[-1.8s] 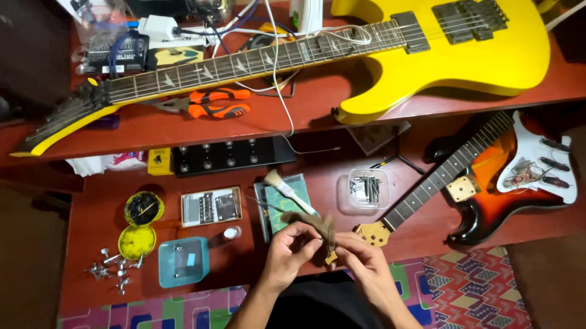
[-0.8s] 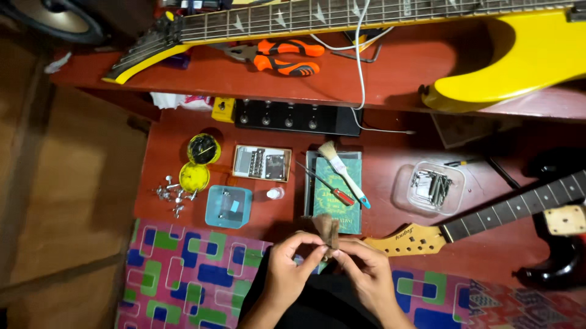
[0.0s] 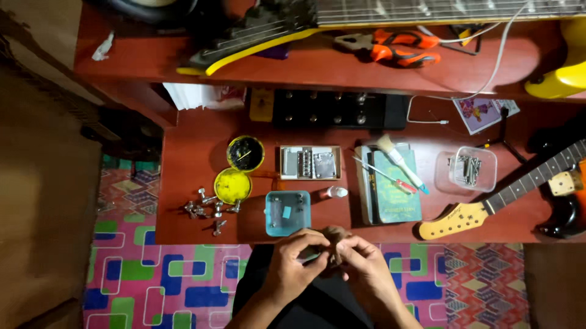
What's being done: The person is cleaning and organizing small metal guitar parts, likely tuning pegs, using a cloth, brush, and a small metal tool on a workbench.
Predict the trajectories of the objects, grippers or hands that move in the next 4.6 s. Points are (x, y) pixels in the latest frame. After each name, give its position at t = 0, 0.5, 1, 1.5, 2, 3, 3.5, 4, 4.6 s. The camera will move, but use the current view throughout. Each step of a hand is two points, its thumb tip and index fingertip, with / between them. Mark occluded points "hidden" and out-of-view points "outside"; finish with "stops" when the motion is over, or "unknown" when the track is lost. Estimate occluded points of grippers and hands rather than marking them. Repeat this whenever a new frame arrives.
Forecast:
brown cloth: (334, 240) (323, 230) (322, 244) (401, 186) (403, 180) stops
small chrome guitar part: (352, 243) (307, 243) (304, 237) (307, 228) (290, 245) hidden hidden hidden hidden
left hand: (328, 250)/(329, 247) (301, 251)/(303, 241) (301, 242)/(300, 239) (302, 231)/(305, 229) (285, 248)/(291, 248) (274, 236)/(263, 222) (281, 236)/(269, 225) (270, 232)/(258, 223) (286, 247)/(295, 230)
right hand: (340, 246)/(342, 251) (312, 248)/(310, 244) (328, 248)/(325, 246) (408, 202)/(414, 190) (296, 246)/(290, 242) (299, 216)/(300, 219) (302, 209)/(299, 209) (289, 203)/(287, 209) (296, 246)/(290, 242)

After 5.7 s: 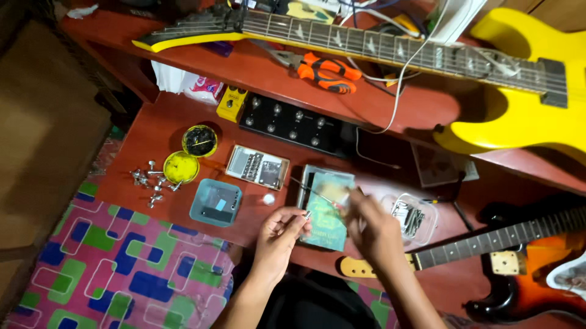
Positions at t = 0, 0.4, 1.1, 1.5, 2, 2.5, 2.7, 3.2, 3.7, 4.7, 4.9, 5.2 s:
white-handled paintbrush: (337, 195) (354, 247) (366, 242) (332, 253) (306, 227) (322, 180) stops
small clear spray bottle: (268, 199) (268, 199) (268, 199) (268, 199) (268, 199) (268, 199) (273, 194) (237, 256) (222, 262) (272, 240) (263, 211) (263, 201)
small chrome guitar part: (307, 214) (322, 226) (355, 251) (300, 243) (264, 221) (229, 201) (227, 198) (211, 223) (189, 223) (210, 224) (222, 227) (241, 229)
left hand: (303, 219)/(303, 214) (323, 225)/(325, 221) (346, 261)/(354, 248) (300, 249)/(299, 243) (261, 225)/(262, 220) (223, 204)/(225, 203) (223, 201)/(222, 199) (205, 229)/(202, 226) (181, 227)/(181, 231) (203, 228)/(204, 227) (215, 232)/(216, 231) (233, 233)/(235, 233)
right hand: (353, 213)/(346, 188) (365, 265)/(354, 239) (344, 252)/(344, 250) (337, 260)/(330, 236) (310, 236)/(311, 228) (252, 211)/(278, 188) (267, 196)/(281, 181) (218, 251)/(242, 224) (191, 258)/(220, 226) (263, 224)/(268, 206) (256, 204)/(259, 200) (263, 211)/(277, 191)

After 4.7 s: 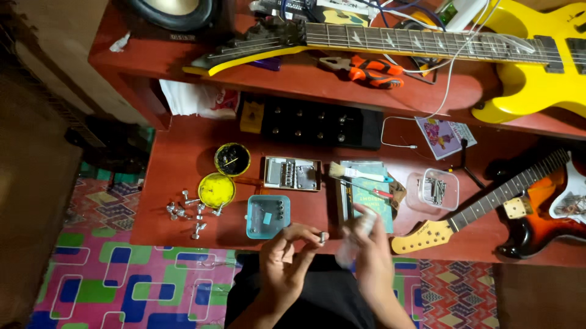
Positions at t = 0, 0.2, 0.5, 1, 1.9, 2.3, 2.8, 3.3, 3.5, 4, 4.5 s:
brown cloth: (396, 193) (396, 193) (396, 193) (408, 193) (457, 238) (431, 263) (402, 247) (382, 238) (383, 225) (410, 226) (400, 243)
small clear spray bottle: (355, 239) (316, 216) (309, 206) stops
small chrome guitar part: (322, 238) (316, 239) (333, 236) (397, 226) (429, 246) (441, 254) hidden hidden hidden hidden hidden
left hand: (317, 243)/(317, 242) (312, 245)/(311, 245) (328, 242)/(328, 242) (394, 230)/(395, 230) (461, 239)/(450, 225) (430, 247)/(429, 243) (404, 242)/(409, 237) (401, 240)/(394, 228) (400, 231)/(397, 221) (416, 241)/(419, 239) (412, 253)/(410, 246)
right hand: (354, 226)/(349, 209) (315, 210)/(315, 206) (319, 215)/(329, 193) (421, 201)/(421, 206) (461, 243)/(454, 239) (446, 256)/(444, 255) (407, 245)/(405, 243) (380, 244)/(378, 242) (383, 248)/(382, 247) (410, 251)/(409, 249) (404, 256)/(400, 252)

